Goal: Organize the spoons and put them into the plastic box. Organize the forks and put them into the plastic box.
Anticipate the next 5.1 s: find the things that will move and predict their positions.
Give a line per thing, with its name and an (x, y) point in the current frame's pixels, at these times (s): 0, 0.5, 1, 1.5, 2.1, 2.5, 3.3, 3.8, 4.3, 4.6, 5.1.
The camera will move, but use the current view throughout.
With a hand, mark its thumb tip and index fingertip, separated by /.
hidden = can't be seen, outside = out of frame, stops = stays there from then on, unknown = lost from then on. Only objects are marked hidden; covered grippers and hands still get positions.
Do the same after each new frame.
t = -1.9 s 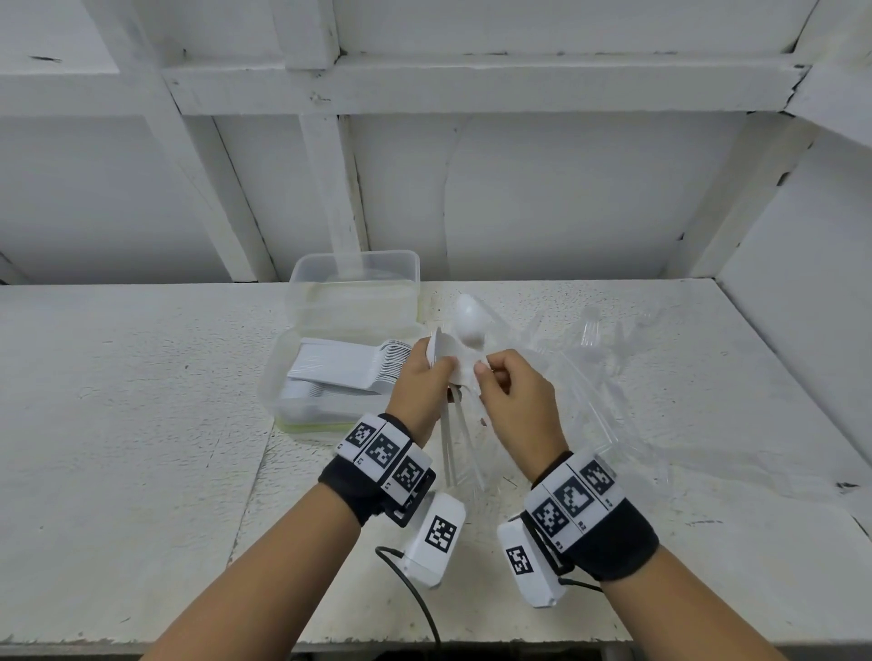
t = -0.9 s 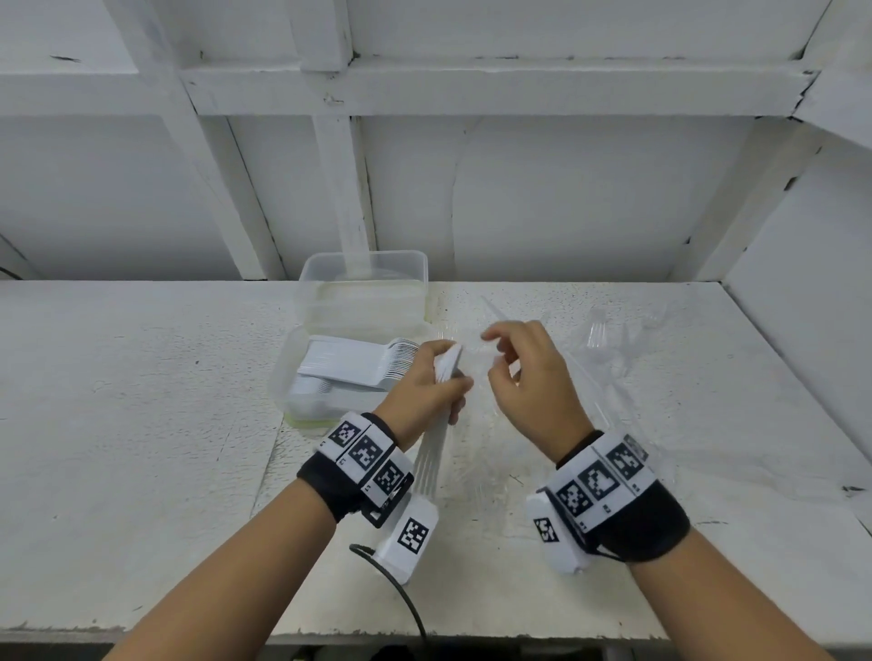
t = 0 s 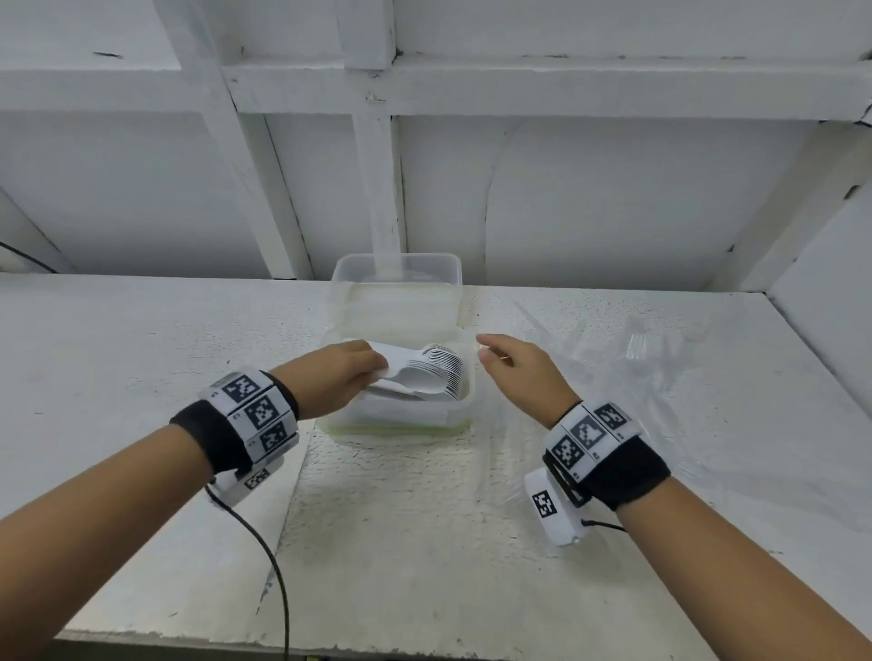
bunch of clear plastic forks: hidden hidden hidden hidden hidden (637, 442) (665, 416) (688, 529) (716, 441) (652, 407) (622, 407)
small bunch of clear plastic forks: hidden hidden hidden hidden hidden hidden hidden hidden (600, 392) (540, 400) (520, 394)
left hand: (374, 372)/(384, 366) (391, 387)/(402, 376) (397, 391)/(390, 381) (434, 381)/(432, 384) (548, 454)/(538, 441) (512, 446)/(517, 446) (537, 422)/(547, 410) (583, 430)/(574, 412) (600, 413)/(591, 419) (543, 407)/(543, 427) (533, 397)/(523, 420)
right hand: (481, 348)/(474, 333) (468, 356)/(469, 339) (469, 358)/(466, 343) (528, 365)/(513, 356) (583, 464)/(572, 439) (630, 443)/(628, 444) (660, 407)/(663, 447) (673, 501)/(663, 492) (719, 420)/(701, 423) (646, 401)/(631, 386) (620, 409)/(612, 401)

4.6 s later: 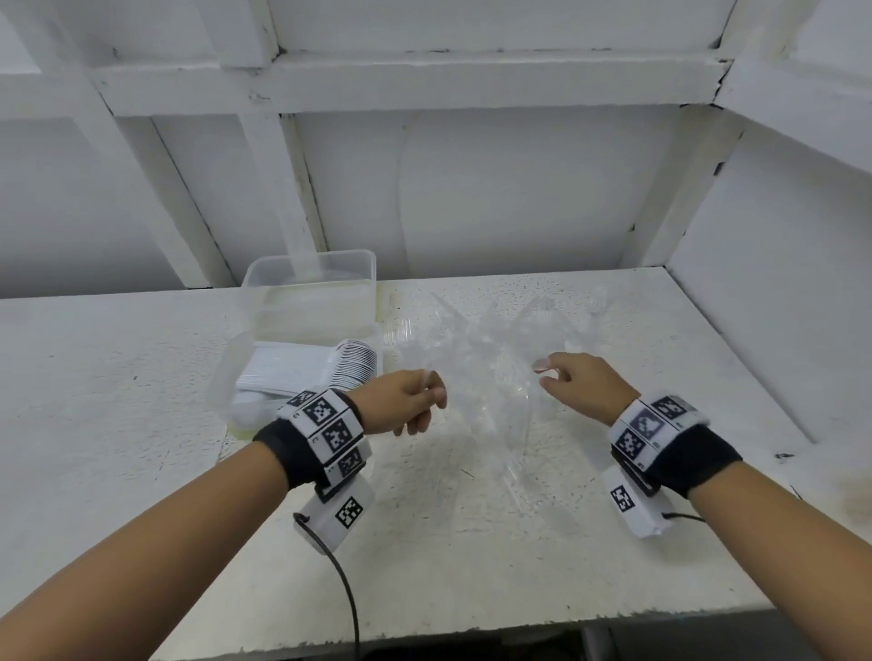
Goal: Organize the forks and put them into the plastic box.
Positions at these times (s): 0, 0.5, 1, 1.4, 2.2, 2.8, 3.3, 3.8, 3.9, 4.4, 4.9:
bunch of clear plastic forks: (552, 379) (527, 382) (575, 376) (565, 367) (535, 346) (483, 381) (472, 406) (452, 385) (450, 382) (441, 366) (465, 315)
small bunch of clear plastic forks: (439, 382) (421, 378) (491, 379) (478, 369) (425, 343) (406, 327) (393, 328) (392, 328) (389, 327) (385, 325) (401, 333)
left hand: (443, 389)/(442, 408) (434, 380)/(423, 403) (503, 403)/(480, 407) (482, 388)/(479, 399) (435, 360)/(436, 366) (422, 320)/(432, 335) (427, 337)/(426, 351) (430, 331)/(431, 345) (428, 329)/(428, 344) (420, 325)/(422, 339) (406, 322)/(423, 346)
right hand: (545, 373)/(534, 361) (523, 384)/(518, 378) (565, 332)/(559, 349) (554, 345)/(565, 363) (527, 353)/(528, 353) (474, 381)/(470, 394) (469, 385)/(458, 383) (448, 357)/(436, 343) (447, 355)/(430, 339) (440, 363)/(421, 333) (444, 304)/(452, 308)

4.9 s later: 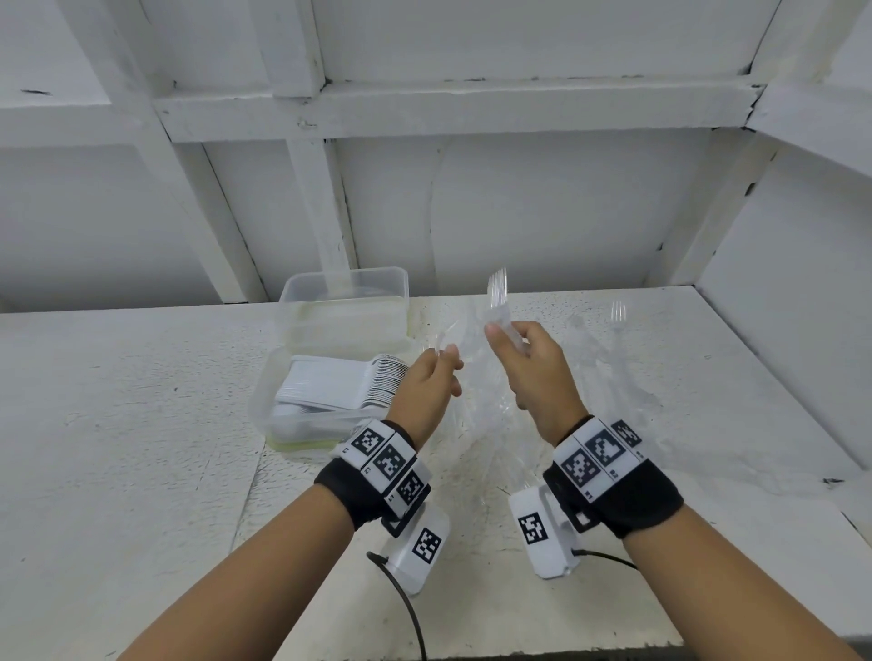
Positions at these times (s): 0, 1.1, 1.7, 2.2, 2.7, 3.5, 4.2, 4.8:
bunch of clear plastic forks: (508, 331) (495, 335) (488, 339) (466, 341) (456, 368) (464, 371) (455, 362) (385, 273)
small bunch of clear plastic forks: (443, 349) (440, 363) (453, 372) (441, 368) hidden hidden hidden hidden
left hand: (448, 338)/(463, 361) (448, 370)/(452, 340) (442, 339)/(481, 368) (442, 348)/(463, 360) (429, 349)/(468, 357) (446, 348)/(454, 350) (442, 337)/(452, 350) (348, 242)/(370, 272)
right hand: (489, 320)/(493, 325) (472, 342)/(476, 343) (451, 354)/(478, 330) (448, 354)/(461, 347) (438, 373)/(437, 350) (474, 357)/(465, 353) (446, 363)/(441, 349) (401, 282)/(397, 266)

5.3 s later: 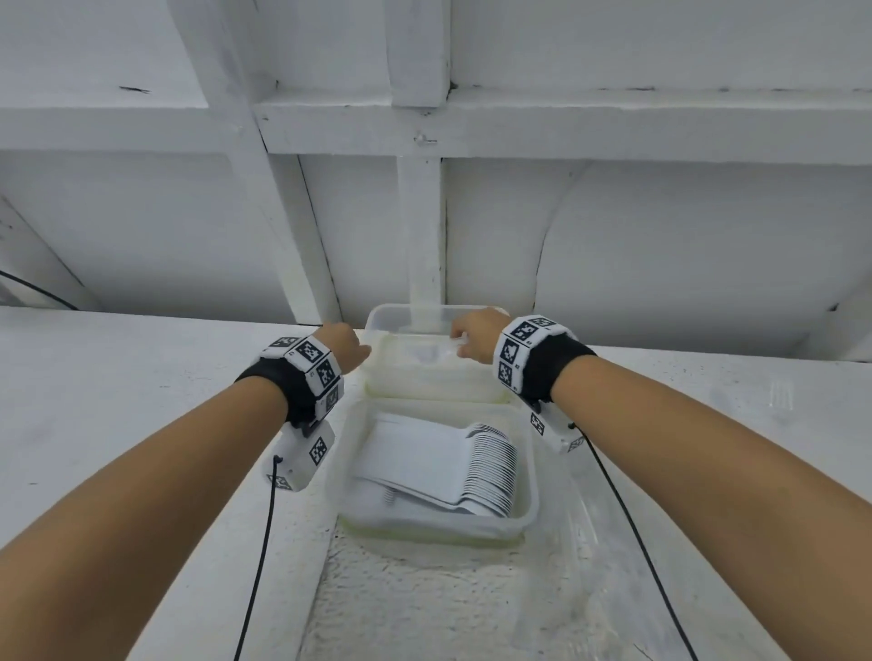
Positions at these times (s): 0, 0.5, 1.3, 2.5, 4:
bunch of clear plastic forks: (436, 350) (434, 366) (419, 377) hidden hidden
left hand: (363, 342)/(349, 359) (363, 357)/(360, 369) (364, 357)/(363, 367) (601, 467)/(597, 461) (545, 505)/(536, 504)
right hand: (459, 346)/(453, 334) (453, 367)/(445, 349) (440, 370)/(432, 370) (641, 486)/(619, 471) (635, 480)/(605, 467)

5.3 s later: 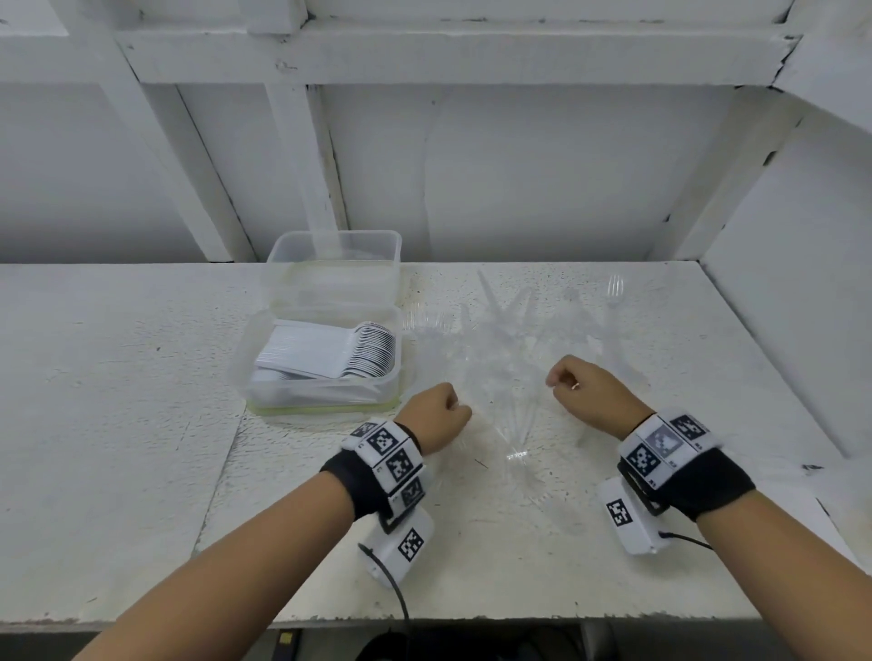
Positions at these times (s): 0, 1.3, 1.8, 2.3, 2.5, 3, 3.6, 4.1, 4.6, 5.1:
bunch of clear plastic forks: (565, 382) (524, 301) (507, 324) (515, 373) (497, 389) (602, 290) (606, 372) (551, 334) (489, 314) (494, 312)
small bunch of clear plastic forks: (461, 398) (457, 360) (443, 348) (417, 375) (426, 383) (482, 382) (493, 378) (467, 365) (423, 357) (419, 355)
left hand: (462, 405)/(456, 412) (476, 359)/(477, 368) (481, 368)/(474, 378) (423, 370)/(427, 399) (436, 378)/(438, 402) (488, 390)/(467, 405) (492, 403)/(486, 402) (474, 374)/(479, 372) (438, 371)/(448, 369) (426, 359)/(417, 379)
right hand: (556, 384)/(547, 384) (512, 325)/(527, 328) (475, 340)/(472, 357) (497, 374)/(514, 388) (484, 393)/(503, 400) (596, 268)/(583, 300) (596, 380)/(580, 362) (539, 340)/(526, 352) (451, 330)/(453, 344) (457, 332)/(457, 344)

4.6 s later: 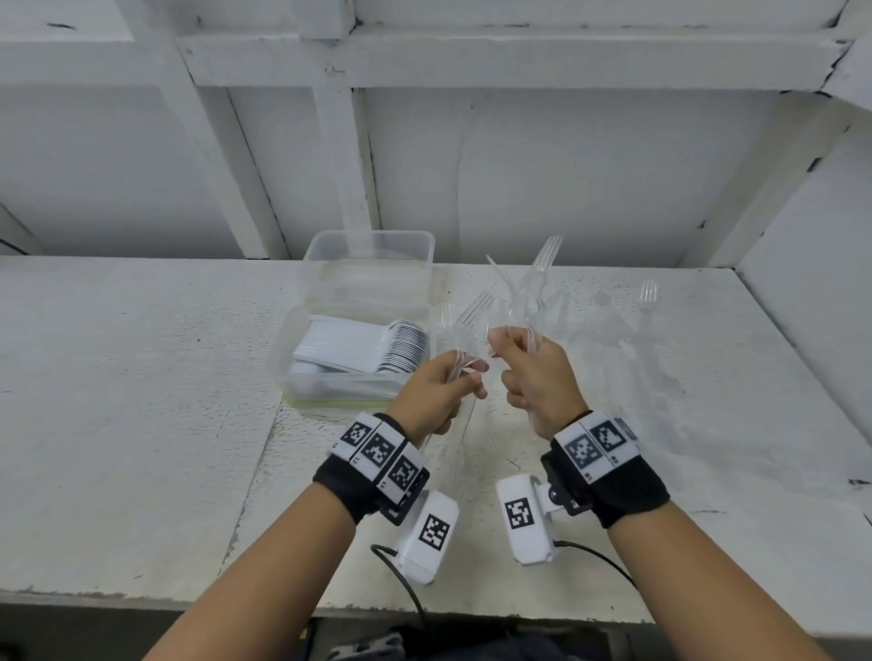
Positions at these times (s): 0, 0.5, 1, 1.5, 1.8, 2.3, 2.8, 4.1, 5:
bunch of clear plastic forks: (529, 313) (534, 312) (528, 310) (553, 300) (549, 300) (550, 300) (534, 304) (541, 285) (480, 362)
small bunch of clear plastic forks: (461, 354) (457, 352) (464, 357) (475, 383) (476, 386) (463, 338) (477, 341) (455, 355) (455, 347)
left hand: (476, 368)/(485, 367) (464, 357)/(455, 376) (465, 355)/(477, 370) (486, 357)/(501, 375) (476, 338)/(501, 389) (468, 342)/(482, 362) (479, 350)/(484, 366) (463, 359)/(477, 384) (458, 341)/(479, 354)
right hand: (490, 328)/(492, 342) (495, 331)/(496, 342) (495, 329)/(496, 337) (513, 313)/(522, 325) (507, 314)/(520, 328) (518, 309)/(525, 331) (497, 309)/(500, 333) (523, 291)/(519, 288) (473, 364)/(464, 342)

